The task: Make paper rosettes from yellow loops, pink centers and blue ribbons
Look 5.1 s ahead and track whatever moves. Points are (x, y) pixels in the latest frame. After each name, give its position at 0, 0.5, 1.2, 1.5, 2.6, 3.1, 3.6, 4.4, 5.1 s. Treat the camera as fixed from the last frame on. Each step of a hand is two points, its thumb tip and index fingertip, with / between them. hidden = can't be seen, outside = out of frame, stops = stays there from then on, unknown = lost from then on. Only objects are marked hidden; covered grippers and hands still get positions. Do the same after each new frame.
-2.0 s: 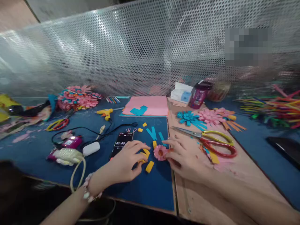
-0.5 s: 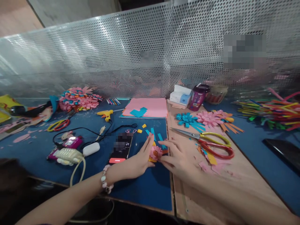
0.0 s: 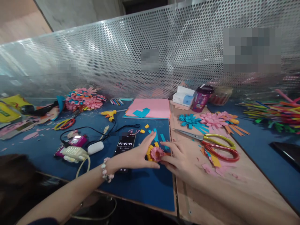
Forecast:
yellow hot glue gun: (110, 114) (112, 113) (122, 83) (127, 64) hidden hidden (224, 181) (211, 157) (183, 149)
left hand: (157, 160)/(155, 132) (118, 117)/(114, 116) (128, 101)/(123, 102) (117, 121)/(117, 113) unknown
right hand: (163, 160)/(160, 159) (168, 157)/(161, 153) (125, 101)/(123, 104) (122, 75)/(124, 81) unknown

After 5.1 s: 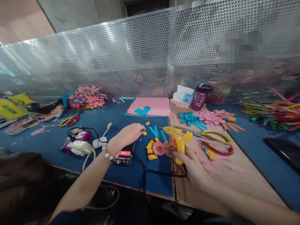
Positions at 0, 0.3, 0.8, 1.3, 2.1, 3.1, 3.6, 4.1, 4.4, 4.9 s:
yellow hot glue gun: (180, 139) (181, 139) (190, 138) (186, 139) (179, 136) (138, 32) (111, 100) (109, 107) (108, 112) (108, 112)
left hand: (143, 131)/(145, 132) (152, 137)/(156, 137) (156, 139)/(159, 140) (153, 135)/(155, 136) (150, 134)/(161, 136) (119, 57)/(122, 54) (111, 100)/(109, 98) unknown
right hand: (174, 149)/(171, 145) (174, 151)/(173, 149) (180, 148)/(181, 147) (179, 145)/(179, 147) (173, 142)/(172, 140) unknown

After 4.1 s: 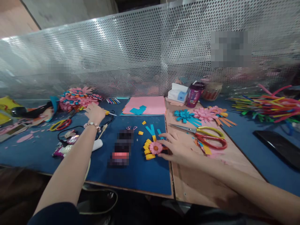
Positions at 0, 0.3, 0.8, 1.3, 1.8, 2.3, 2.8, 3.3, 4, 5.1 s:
black smartphone showing a timer: (122, 148) (122, 148) (122, 148) (122, 148) (122, 148) (122, 148) (122, 148) (123, 146) (117, 146) (110, 144)
right hand: (160, 155)/(157, 143) (162, 153)/(157, 143) (164, 152)/(158, 151) (165, 153)/(158, 152) (164, 153)/(157, 152) (165, 153)/(157, 151) (165, 152)/(157, 151) (166, 152)/(157, 151) (165, 152)/(157, 151) (163, 140)/(157, 140)

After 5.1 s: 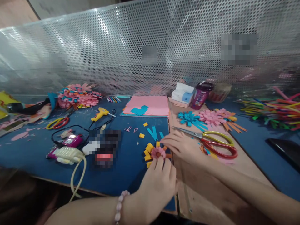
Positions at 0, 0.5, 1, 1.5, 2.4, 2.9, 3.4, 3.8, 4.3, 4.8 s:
yellow paper loop: (150, 146) (150, 146) (150, 146) (150, 146) (152, 143) (173, 148) (170, 150) (170, 149) (170, 152) (170, 151)
left hand: (175, 174)/(170, 162) (179, 183)/(170, 157) (181, 188)/(169, 155) (181, 188)/(170, 155) (181, 187)/(170, 155) (179, 184)/(171, 156) (177, 179)/(168, 153) (176, 178)/(168, 152) (142, 148)/(148, 148) (143, 148)/(149, 147)
right hand: (166, 146)/(159, 146) (161, 138)/(155, 143) (164, 139)/(159, 145) (165, 139)/(159, 145) (155, 138)/(153, 140) (179, 146)/(177, 148) (174, 150)/(172, 150) (176, 149)/(170, 146) (169, 160)/(165, 148) (167, 160)/(161, 150)

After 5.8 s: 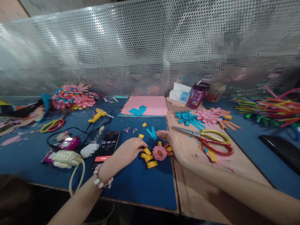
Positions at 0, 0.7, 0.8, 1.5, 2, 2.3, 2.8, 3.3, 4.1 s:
yellow paper loop: (147, 151) (144, 147) (144, 147) (146, 146) (148, 145) (149, 145) (150, 145) stops
left hand: (143, 148)/(148, 147) (140, 144)/(143, 146) (140, 144)/(143, 146) (139, 144)/(146, 145) (140, 142)/(149, 143) (143, 142)/(151, 143) (145, 142)/(152, 143) (147, 143)/(152, 143) (141, 155)/(145, 154)
right hand: (168, 133)/(158, 133) (162, 132)/(153, 136) (162, 131)/(153, 133) (159, 139)/(155, 142) (160, 142)/(155, 143) (161, 142)/(156, 143) (160, 142)/(156, 142) (160, 142)/(156, 143) (173, 152)/(164, 150)

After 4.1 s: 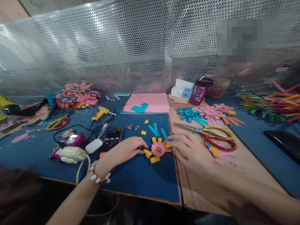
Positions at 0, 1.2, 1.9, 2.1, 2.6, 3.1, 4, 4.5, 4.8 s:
yellow paper loop: (155, 159) (155, 159) (155, 159) (155, 159) (155, 159) (159, 160) (167, 161) (167, 155) (166, 154)
yellow paper loop: (146, 151) (149, 144) stops
left hand: (144, 151)/(148, 150) (148, 144)/(151, 144) (150, 159)/(150, 155) (148, 155)/(147, 154) (147, 152)/(148, 152) (146, 154)/(151, 150) (148, 152)/(148, 149) (148, 148)/(147, 146) (148, 150)/(147, 147)
right hand: (176, 148)/(166, 146) (172, 153)/(165, 151) (173, 152)/(166, 151) (173, 153)/(166, 151) (170, 156)/(163, 154) (154, 162)/(150, 159) (165, 165)/(167, 165) (173, 161)/(171, 162) (172, 159)/(170, 160)

